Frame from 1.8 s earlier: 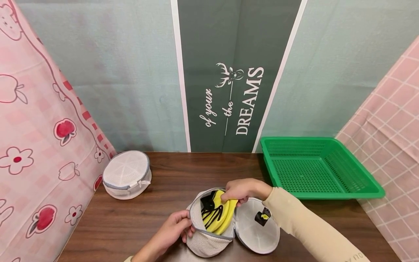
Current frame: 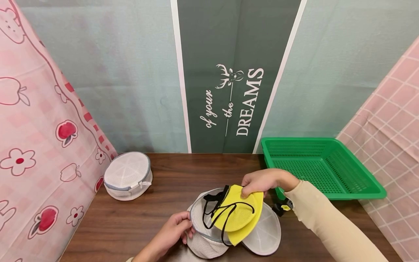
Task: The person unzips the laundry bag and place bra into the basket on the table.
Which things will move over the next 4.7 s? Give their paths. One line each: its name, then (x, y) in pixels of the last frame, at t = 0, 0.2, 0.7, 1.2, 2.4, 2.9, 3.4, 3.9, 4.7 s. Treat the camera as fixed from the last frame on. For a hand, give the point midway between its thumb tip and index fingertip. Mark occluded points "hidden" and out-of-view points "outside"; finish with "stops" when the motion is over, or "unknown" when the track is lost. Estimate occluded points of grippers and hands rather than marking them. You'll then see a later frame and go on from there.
yellow bra with black straps: (237, 213) (240, 212) (247, 207) (253, 194) (283, 140) (294, 133) (297, 143) (297, 158) (292, 166)
right hand: (250, 204) (251, 203) (255, 197) (263, 185) (298, 140) (309, 136) (312, 145) (312, 160) (308, 169)

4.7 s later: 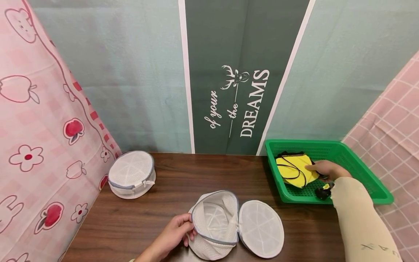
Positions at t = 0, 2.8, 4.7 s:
right hand: (313, 171) (313, 154) (249, 235)

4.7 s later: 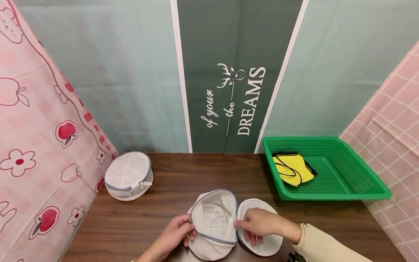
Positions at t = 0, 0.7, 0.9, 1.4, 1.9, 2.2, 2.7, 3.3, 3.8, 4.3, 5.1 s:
round white mesh laundry bag: hidden (214, 225) (214, 224) (214, 224) (213, 220) (212, 217) (211, 208) (211, 194) (212, 183) (212, 175) (212, 170)
right hand: (246, 235) (243, 250) (242, 250) (241, 250) (238, 244) (237, 238) (236, 226) (235, 207) (235, 193) (234, 184) (233, 176)

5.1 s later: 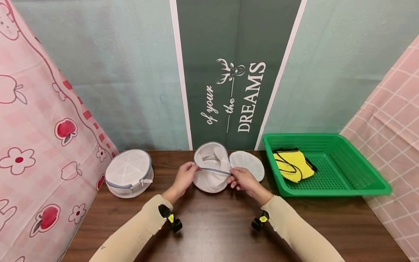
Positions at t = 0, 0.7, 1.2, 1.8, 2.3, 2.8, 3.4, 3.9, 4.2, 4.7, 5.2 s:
round white mesh laundry bag: (130, 173) (130, 173) (130, 173) (130, 173) (130, 173) (129, 172) (130, 173) (134, 175) (139, 177) (151, 183) (163, 191)
left hand: (201, 169) (201, 171) (195, 170) (145, 168) (104, 181) (109, 180) (108, 183) (112, 184) (118, 185) (131, 191) (144, 198)
right hand: (234, 173) (235, 175) (239, 179) (241, 180) (242, 180) (244, 185) (247, 191) (245, 200) (242, 206) (237, 213) (235, 218)

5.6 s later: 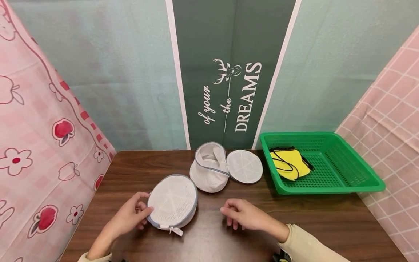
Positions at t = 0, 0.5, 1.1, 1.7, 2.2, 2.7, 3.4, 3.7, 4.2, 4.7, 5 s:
round white mesh laundry bag: (173, 202) (184, 208) (193, 211) (208, 211) (211, 210) stops
left hand: (154, 206) (164, 209) (173, 211) (188, 212) (193, 210) (188, 222) (194, 234) (197, 237) stops
right hand: (227, 216) (216, 213) (217, 214) (234, 213) (239, 211) (240, 216) (237, 243) (230, 251) (226, 254) (220, 249) (218, 252)

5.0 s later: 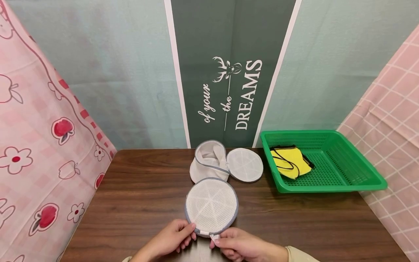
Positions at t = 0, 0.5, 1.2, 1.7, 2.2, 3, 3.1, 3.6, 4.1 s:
right hand: (218, 250) (221, 252) (224, 250) (222, 247) (223, 247) (227, 247) stops

